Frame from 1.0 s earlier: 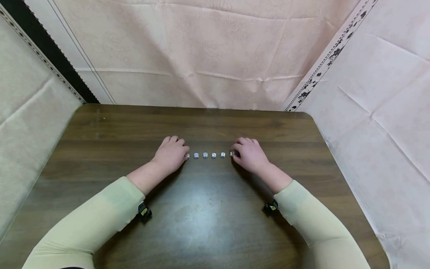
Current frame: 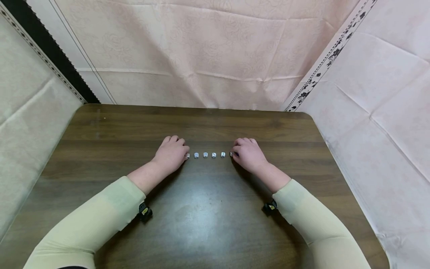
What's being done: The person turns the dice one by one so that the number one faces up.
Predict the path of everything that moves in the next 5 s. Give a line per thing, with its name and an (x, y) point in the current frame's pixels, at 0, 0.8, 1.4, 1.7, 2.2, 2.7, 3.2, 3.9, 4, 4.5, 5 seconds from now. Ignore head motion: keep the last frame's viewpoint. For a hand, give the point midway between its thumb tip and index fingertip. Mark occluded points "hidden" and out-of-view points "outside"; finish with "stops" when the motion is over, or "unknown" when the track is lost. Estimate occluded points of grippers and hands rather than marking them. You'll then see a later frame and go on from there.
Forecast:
right hand: (231, 154) (231, 153) (231, 154) (231, 154) (230, 154) (225, 154) (224, 155) stops

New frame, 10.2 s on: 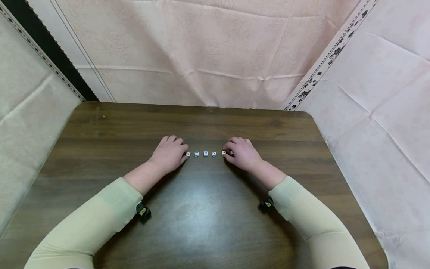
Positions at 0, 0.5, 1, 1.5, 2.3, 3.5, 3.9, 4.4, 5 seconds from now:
left hand: (185, 155) (185, 153) (186, 151) (190, 150) (193, 153) (196, 154) (198, 154) (201, 153) (210, 153)
right hand: (223, 152) (224, 153) (225, 152) (239, 152) (248, 152) stops

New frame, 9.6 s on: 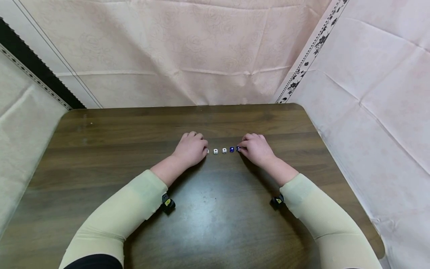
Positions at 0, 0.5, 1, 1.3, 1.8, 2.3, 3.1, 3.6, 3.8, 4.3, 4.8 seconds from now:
left hand: (205, 149) (204, 151) (205, 151) (205, 151) (205, 149) (205, 149) (205, 151) (204, 151) (201, 151) (194, 151) (195, 152)

